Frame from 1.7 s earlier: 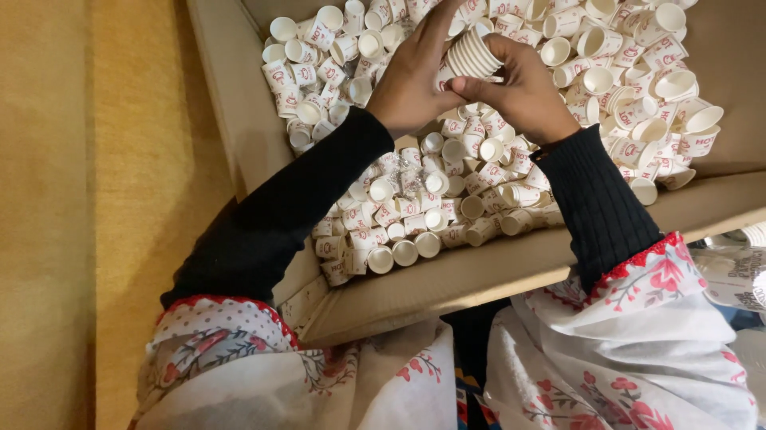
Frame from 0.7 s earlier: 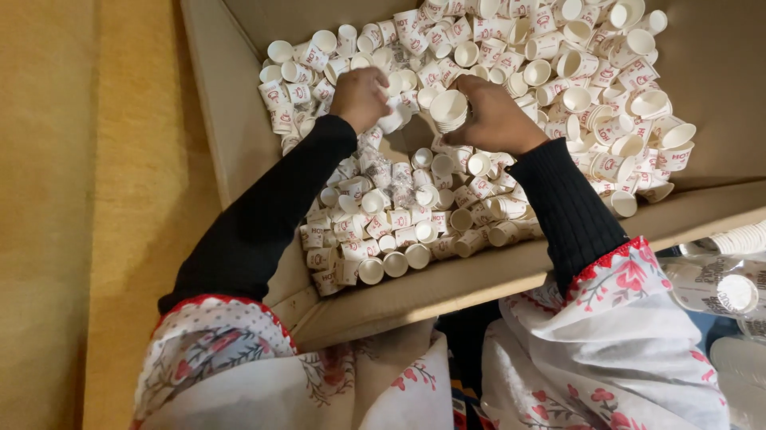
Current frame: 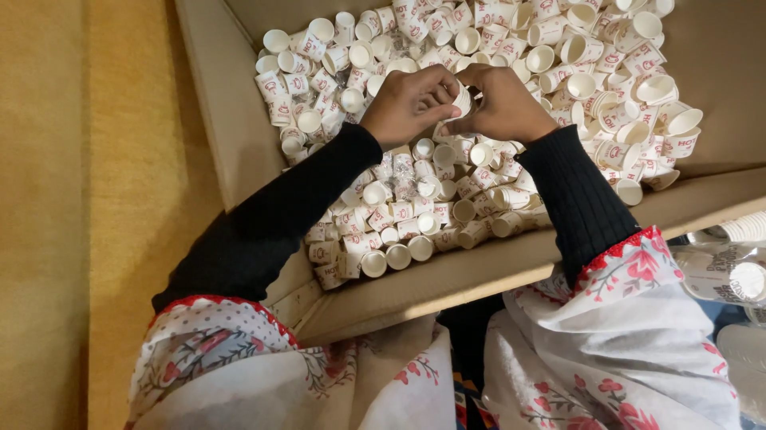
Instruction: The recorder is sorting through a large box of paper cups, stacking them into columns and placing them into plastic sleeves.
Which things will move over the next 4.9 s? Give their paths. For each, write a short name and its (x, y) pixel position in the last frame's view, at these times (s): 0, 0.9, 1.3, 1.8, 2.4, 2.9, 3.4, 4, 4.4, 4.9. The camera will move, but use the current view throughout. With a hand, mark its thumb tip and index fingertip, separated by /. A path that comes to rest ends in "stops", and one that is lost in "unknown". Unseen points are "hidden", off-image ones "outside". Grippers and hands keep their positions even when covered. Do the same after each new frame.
stack of white paper cups with red print: (457, 102) (459, 102) (464, 106) (459, 83) (467, 94) (477, 93) (483, 64) (474, 65) (480, 82) (479, 80)
white paper cup with red print: hidden (426, 127) (448, 96) hidden hidden hidden hidden hidden hidden hidden
white paper cup with red print: hidden hidden hidden hidden hidden hidden hidden hidden (456, 37) (472, 53)
left hand: (456, 111)/(451, 96) (431, 145)/(421, 115) (446, 94)/(438, 71) (405, 66)/(411, 48) (384, 157)/(367, 148) (464, 62)/(476, 20) outside (422, 104)/(417, 90) (439, 32)/(444, 14) (474, 81)/(486, 45)
right hand: (448, 132)/(453, 87) (459, 132)/(470, 95) (457, 137)/(460, 96) (447, 119)/(460, 88) (457, 126)/(468, 87) (471, 119)/(494, 99) (469, 105)/(484, 76) (469, 102)/(484, 60) (477, 114)/(497, 87) (474, 119)/(497, 94)

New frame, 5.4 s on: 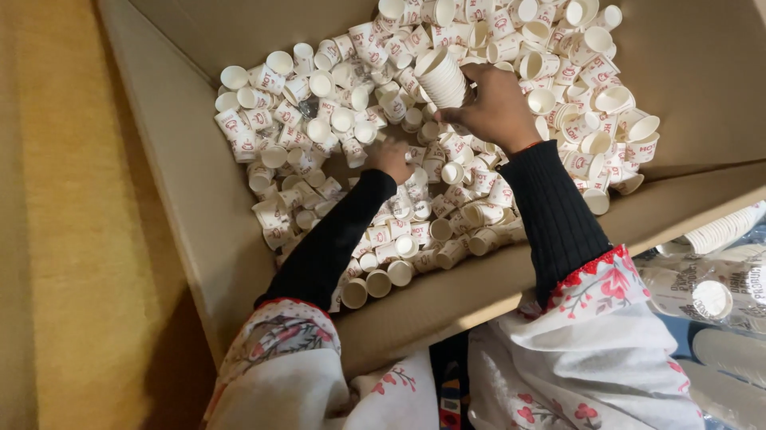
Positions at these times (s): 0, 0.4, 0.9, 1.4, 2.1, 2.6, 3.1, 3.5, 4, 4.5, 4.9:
stack of white paper cups with red print: (442, 80) (447, 81) (454, 73) (428, 102) (429, 86) (425, 101) (436, 82) (442, 67) (455, 43) (427, 64) (436, 55)
clear plastic sleeve: hidden hidden hidden hidden hidden hidden (371, 190) (395, 178) (407, 154) (399, 156) (392, 141)
white paper cup with red print: hidden (412, 134) (428, 115) (382, 68) hidden hidden hidden hidden hidden hidden hidden
white paper cup with red print: hidden hidden hidden (341, 58) (378, 56) (412, 86) hidden hidden hidden hidden hidden
left hand: (412, 167)/(404, 146) (403, 146)/(406, 134) (434, 123)/(447, 116) (350, 58)/(379, 50) (378, 42)/(406, 39) (422, 80)/(430, 36) (424, 178)/(417, 167) (407, 149)/(405, 150) (390, 132)/(405, 128) (406, 130)/(393, 104) (396, 128)/(394, 88)
right hand: (437, 120)/(455, 83) (442, 122)/(459, 87) (453, 113)/(468, 85) (429, 134)/(443, 105) (437, 130)/(439, 86) (434, 143)/(430, 98) (438, 133)/(433, 82) (439, 119)/(436, 79) (438, 104)/(441, 63) (410, 119)/(401, 75) (413, 106)/(409, 71)

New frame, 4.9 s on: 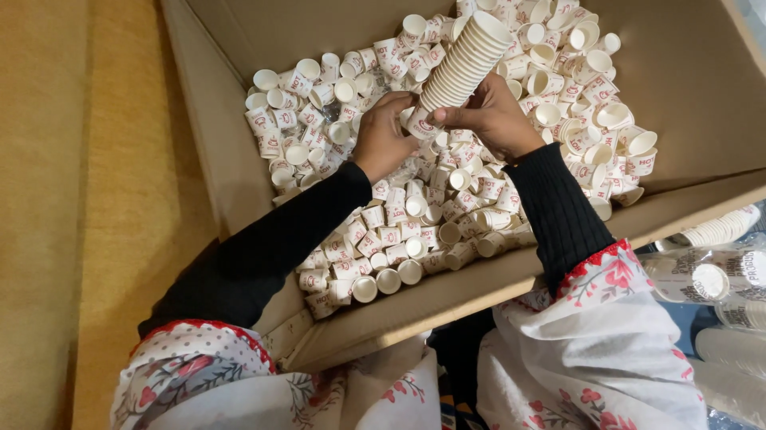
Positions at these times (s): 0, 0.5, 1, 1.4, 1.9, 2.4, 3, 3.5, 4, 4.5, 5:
stack of white paper cups with red print: (460, 72) (461, 72) (458, 72) (453, 92) (448, 100) (436, 114) (436, 116) (433, 110) (439, 107) (438, 135) (432, 140)
clear plastic sleeve: (413, 149) (406, 146) (411, 147) (420, 141) (434, 157) (444, 148) (434, 143) (421, 135) (427, 126) (428, 147) (430, 142)
left hand: (417, 138)/(417, 101) (422, 128)/(416, 88) (427, 121)/(416, 78) (434, 130)/(419, 85) (436, 103)/(423, 116) (417, 86)/(418, 102) (429, 109)/(423, 124) (416, 92)/(404, 127) (418, 101)/(409, 113) (433, 131)/(428, 126) (438, 159)/(452, 128)
right hand: (437, 117)/(434, 85) (433, 124)/(440, 87) (445, 124)/(445, 89) (440, 133)/(438, 103) (459, 116)/(463, 89) (454, 119)/(457, 106) (463, 113)/(462, 104) (455, 88)/(452, 103) (456, 105)/(450, 92) (449, 117)/(457, 109) (446, 131)/(449, 127)

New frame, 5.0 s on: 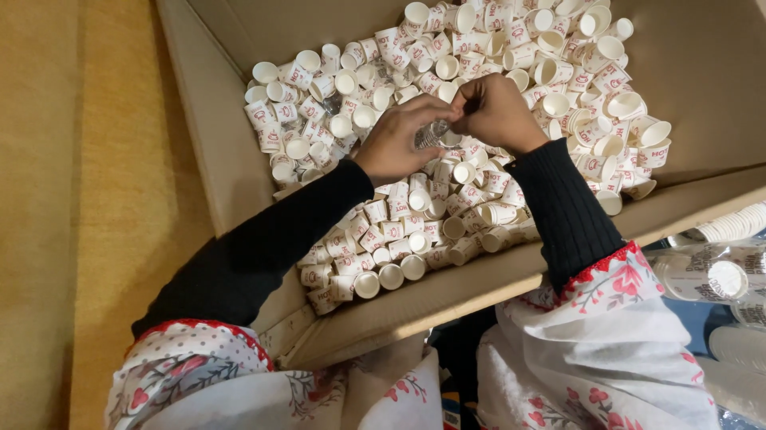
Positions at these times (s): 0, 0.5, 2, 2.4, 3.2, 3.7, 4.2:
stack of white paper cups with red print: (436, 131) (457, 149) (568, 235) (694, 300) (727, 323) stops
clear plastic sleeve: (433, 134) (454, 144) (568, 237) (689, 299) (727, 323) stops
left hand: (442, 151)/(456, 119) (444, 126)/(439, 107) (544, 175)/(547, 188) (630, 272)/(641, 236) (457, 147)/(466, 116) (373, 124)/(371, 111) (369, 126)/(376, 114)
right hand: (450, 122)/(453, 119) (453, 91)/(458, 83) (534, 236)/(575, 192) (648, 295)/(712, 293) (490, 163)/(500, 147) (406, 200)/(400, 201) (394, 177)/(397, 173)

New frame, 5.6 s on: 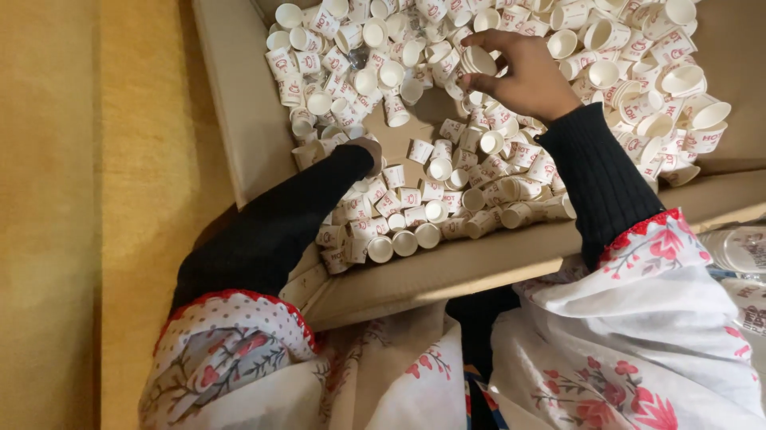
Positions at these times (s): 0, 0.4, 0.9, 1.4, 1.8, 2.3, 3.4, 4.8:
short stack of white paper cups with red print: (478, 63) (486, 14) (468, 24) (456, 63) (447, 59) (492, 13) (485, 48) (449, 55)
left hand: (369, 168)/(368, 165) (432, 72)/(431, 67) (448, 59)/(427, 39) (457, 99)/outside (446, 43)/outside (363, 8)/outside (429, 110)/(431, 92) (447, 100)/outside
right hand: (462, 81)/(467, 41) (492, 28)/outside (469, 45)/(495, 2) (455, 81)/(461, 40) (454, 78)/(452, 60) (480, 48)/(500, 27) (476, 74)/(498, 51) (448, 65)/(453, 58)

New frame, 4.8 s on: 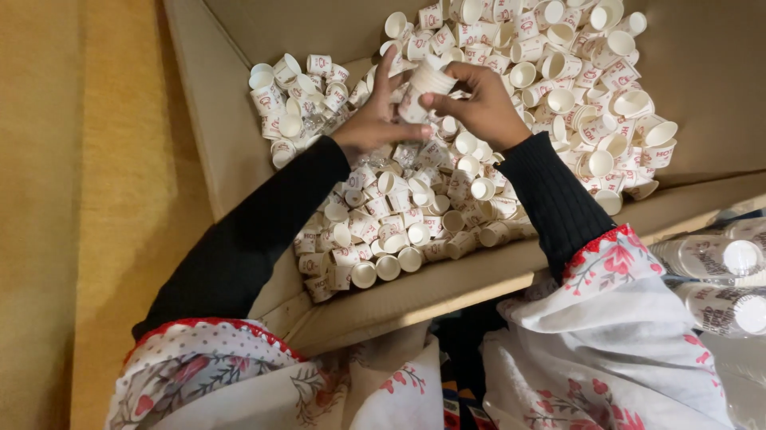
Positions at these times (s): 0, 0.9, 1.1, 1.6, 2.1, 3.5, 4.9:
short stack of white paper cups with red print: (427, 91) (430, 81) (412, 99) (416, 98) (417, 95) (419, 102) (435, 73)
left hand: (428, 132)/(392, 40) (412, 131)/(401, 106) (408, 141)/(393, 92) (436, 115)/(418, 78) (439, 114)/(416, 73) (439, 115)/(427, 76) (456, 93)/(433, 36)
right hand: (427, 101)/(431, 94) (428, 106)/(430, 48) (413, 125)/(402, 68) (542, 97)/(543, 87) (519, 75)/(512, 65) (474, 136)/(454, 131) (528, 5)/outside

